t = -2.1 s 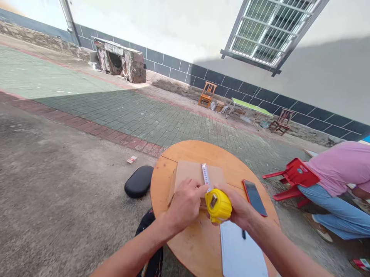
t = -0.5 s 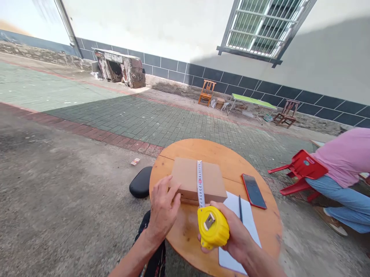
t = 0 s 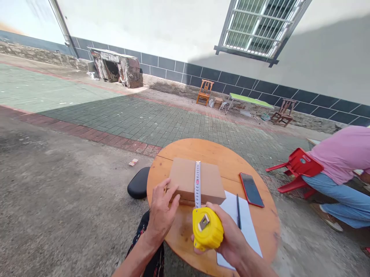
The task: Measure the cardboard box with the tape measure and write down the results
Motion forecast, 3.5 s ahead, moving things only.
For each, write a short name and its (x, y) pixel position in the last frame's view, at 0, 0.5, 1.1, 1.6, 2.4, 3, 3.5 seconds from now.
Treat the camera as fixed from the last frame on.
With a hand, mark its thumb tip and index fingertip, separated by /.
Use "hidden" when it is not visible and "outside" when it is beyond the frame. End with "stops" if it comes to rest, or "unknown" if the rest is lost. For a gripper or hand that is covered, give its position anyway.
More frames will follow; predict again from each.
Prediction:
yellow tape measure: (207, 229) (205, 229) (206, 229) outside outside (196, 173) (198, 178)
left hand: (175, 194)/(178, 186) (175, 194)/(178, 186) (174, 193)/(178, 186) (180, 198)/(180, 187) (201, 266)/(205, 259) (164, 246)/(170, 242) (174, 242)/(176, 234)
right hand: (205, 203)/(197, 213) (203, 203)/(198, 211) (205, 204)/(197, 212) (209, 252)/(198, 240) outside/(212, 260) (189, 179)/(191, 168) (223, 189)/(219, 183)

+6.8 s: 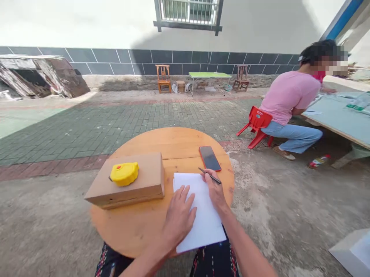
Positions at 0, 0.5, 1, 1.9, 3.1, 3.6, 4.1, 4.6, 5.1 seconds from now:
black pen: (210, 176) (210, 171) (204, 170) (198, 180) stops
left hand: (191, 208)/(194, 197) (194, 207)/(193, 194) (192, 204)/(192, 196) (191, 202)/(189, 189) stops
right hand: (206, 173)/(203, 171) (206, 169)/(202, 166) (193, 168)/(193, 169) (187, 177)/(185, 178) stops

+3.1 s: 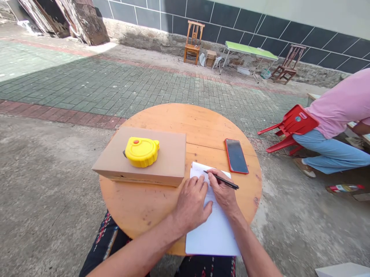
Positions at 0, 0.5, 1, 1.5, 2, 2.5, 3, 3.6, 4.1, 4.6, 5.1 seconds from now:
black pen: (221, 180) (221, 180) (221, 179) (220, 179) (220, 179) (224, 179) (224, 167) (224, 176) (222, 177) (222, 177) (225, 178)
right hand: (210, 174)/(206, 173) (210, 173)/(206, 173) (210, 173)/(206, 173) (209, 173)/(205, 173) (209, 173)/(206, 174) (212, 172)/(209, 172) (214, 162)/(211, 161) (211, 171)/(209, 171) stops

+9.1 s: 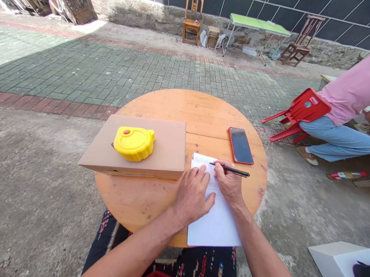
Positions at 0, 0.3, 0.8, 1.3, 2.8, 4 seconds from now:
yellow tape measure: (134, 143) (134, 143) (134, 143) (134, 143) (134, 143) (224, 214)
brown cardboard box: (137, 148) (137, 148) (137, 148) (137, 148) (137, 148) (148, 179)
black pen: (230, 169) (230, 169) (236, 170) (230, 175) (222, 182) (222, 182)
left hand: (213, 194)/(211, 179) (213, 194)/(211, 179) (213, 194)/(211, 179) (213, 193)/(211, 179) (80, 178)/(82, 160) (100, 211)/(93, 189)
right hand: (218, 164)/(214, 163) (218, 164)/(214, 164) (222, 162)/(218, 161) (227, 169)/(219, 161) (167, 182)/(168, 162) (241, 229)/(221, 199)

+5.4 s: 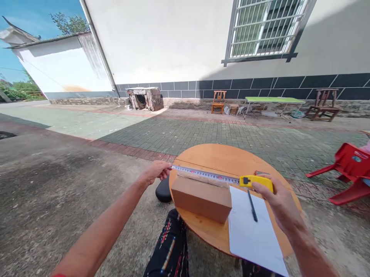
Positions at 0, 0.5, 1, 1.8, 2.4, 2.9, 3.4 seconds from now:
yellow tape measure: hidden (260, 183) (259, 185) (259, 186) (249, 243) (224, 245) (199, 247)
left hand: (173, 165)/(171, 171) (180, 169)/(176, 174) (185, 170)/(178, 175) (185, 169)/(178, 175) (186, 149)/(184, 153) (208, 168)/(202, 171) (208, 170)/(201, 174)

